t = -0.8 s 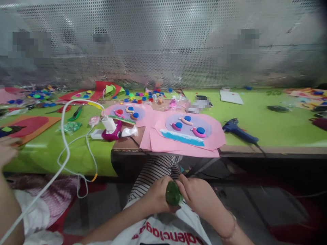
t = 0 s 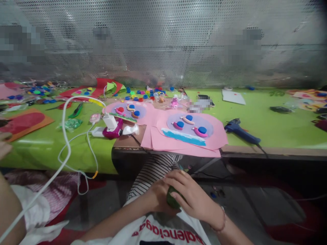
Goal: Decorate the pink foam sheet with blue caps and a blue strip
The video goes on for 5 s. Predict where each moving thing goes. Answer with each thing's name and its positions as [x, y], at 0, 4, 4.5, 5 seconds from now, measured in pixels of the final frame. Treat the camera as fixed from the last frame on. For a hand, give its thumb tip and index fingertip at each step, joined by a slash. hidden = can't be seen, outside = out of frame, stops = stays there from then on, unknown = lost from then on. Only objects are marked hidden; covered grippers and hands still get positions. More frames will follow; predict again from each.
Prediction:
right hand: [172, 191]/[163, 182] [180, 234]/[171, 230] [171, 205]/[161, 196] [179, 230]/[167, 222]

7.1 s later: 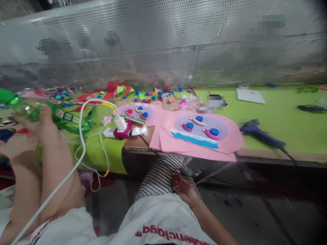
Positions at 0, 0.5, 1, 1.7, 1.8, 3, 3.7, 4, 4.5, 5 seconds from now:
green plastic soda bottle: [50, 114] [72, 109] [90, 105] stops
green bottle cap: [6, 97] [47, 90] [77, 85] stops
bag of bright green clay: [87, 127] [87, 127] [104, 138] [137, 158] [148, 159] [174, 165] [175, 167] [174, 167] [173, 167] [170, 166]
small bag of dark green clay: hidden hidden hidden hidden hidden [155, 153] [143, 126] [144, 128] [143, 126] hidden
right hand: [180, 175]/[174, 175] [179, 176]/[174, 174] [178, 175]/[174, 174] [171, 182]/[167, 182] [169, 186]/[164, 181] [177, 165]/[176, 158] [174, 170]/[174, 160] [173, 171]/[174, 162] [170, 173]/[170, 166] [178, 173]/[179, 157]

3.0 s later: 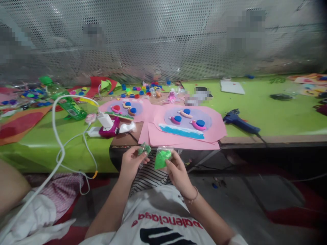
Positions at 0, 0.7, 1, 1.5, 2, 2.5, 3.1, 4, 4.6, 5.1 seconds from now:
bag of bright green clay: [162, 159] [163, 161] [162, 161] [161, 161] [158, 161] [157, 162] [158, 166] [163, 179] stops
small bag of dark green clay: [144, 149] [131, 122] [132, 124] [129, 123] hidden hidden hidden hidden hidden hidden
left hand: [148, 151]/[145, 151] [133, 125]/[134, 122] [125, 124]/[132, 122] [162, 161]/[162, 146] [163, 162]/[166, 157] [162, 165]/[162, 162] [166, 169]/[163, 168] [170, 177]/[162, 182] [166, 169]/[163, 176] [164, 171]/[162, 178]
right hand: [166, 159]/[165, 152] [163, 164]/[163, 154] [162, 164]/[163, 156] [159, 167]/[160, 160] [167, 165]/[167, 151] [167, 167]/[162, 158] [165, 167]/[159, 163] [165, 176]/[167, 178] [165, 172]/[166, 175] [162, 174]/[166, 178]

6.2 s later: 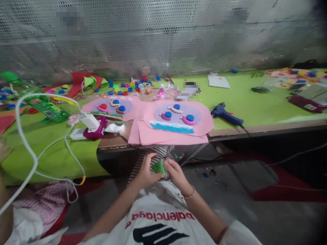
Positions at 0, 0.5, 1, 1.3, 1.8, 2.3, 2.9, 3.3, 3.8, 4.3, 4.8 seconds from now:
bag of bright green clay: [158, 167] [160, 166] [162, 170] [162, 172] [159, 175] [161, 175] [161, 173] [163, 174] [159, 173] [157, 170] [156, 168]
left hand: [163, 171]/[158, 158] [166, 171]/[163, 160] [166, 174]/[163, 171] [165, 175]/[162, 174] [164, 176]/[159, 179] [168, 177]/[161, 180] [167, 176]/[161, 178] [167, 176]/[162, 178] [166, 175]/[159, 178] [159, 172]/[157, 173] [157, 170]/[157, 169]
right hand: [164, 161]/[167, 169] [166, 162]/[171, 170] [165, 165]/[167, 173] [162, 167]/[167, 175] [161, 172]/[167, 180] [162, 173]/[168, 181] [163, 172]/[167, 180] [166, 170]/[172, 179] [161, 172]/[163, 180] [184, 159]/[182, 168] [177, 160]/[179, 164]

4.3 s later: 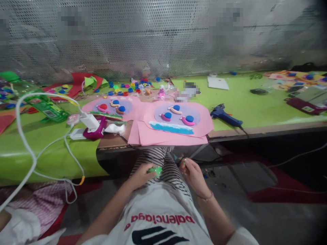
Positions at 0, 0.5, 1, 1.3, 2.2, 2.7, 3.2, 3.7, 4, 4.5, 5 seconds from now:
bag of bright green clay: [156, 171] [155, 169] [155, 169] [158, 169] [160, 181] [127, 169] [103, 115] [111, 118] stops
small bag of dark green clay: hidden hidden hidden hidden hidden hidden [127, 112] [150, 132] [155, 143] [155, 150] [157, 157]
left hand: [158, 172]/[156, 174] [157, 170]/[156, 170] [156, 171]/[155, 172] [160, 172]/[159, 171] [167, 188]/[160, 186] [133, 168]/[132, 172] [105, 122]/[101, 108] [150, 136]/[151, 132] [153, 144]/[154, 145] [158, 149]/[148, 156] [153, 153]/[152, 161]
right hand: [183, 160]/[181, 169] [176, 161]/[178, 165] [183, 154]/[182, 168] [167, 164]/[169, 171] [165, 179]/[166, 174] [148, 160]/[137, 164] [130, 113]/[131, 119] [152, 137]/[155, 133] [162, 144]/[159, 131] [161, 147]/[160, 148] [161, 148]/[155, 149]

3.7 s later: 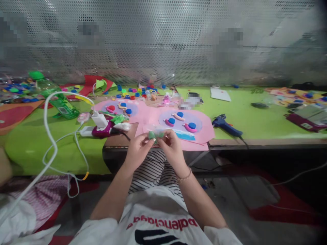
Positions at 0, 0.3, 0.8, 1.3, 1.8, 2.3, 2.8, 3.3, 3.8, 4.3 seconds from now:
small bag of dark green clay: [156, 135] [160, 145] [159, 152] [160, 158] [159, 157] [136, 136] [130, 122] stops
small lump of green clay: hidden hidden hidden hidden hidden [178, 146] [177, 145] [217, 134] [209, 128] [201, 126]
left hand: [155, 138]/[156, 135] [157, 147]/[157, 147] [162, 152]/[152, 157] [156, 155]/[155, 163] [158, 155]/[156, 161] [133, 134]/[138, 125] [133, 133]/[140, 126] [149, 124]/[152, 119] [152, 119]/[152, 117] [155, 123]/[156, 120]
right hand: [157, 139]/[160, 136] [165, 147]/[164, 134] [165, 149]/[164, 150] [165, 151]/[159, 150] [161, 154]/[158, 154] [180, 140]/[175, 152] [174, 147]/[171, 138] [213, 134]/[213, 138] [204, 127]/[207, 135] [200, 126]/[202, 132]

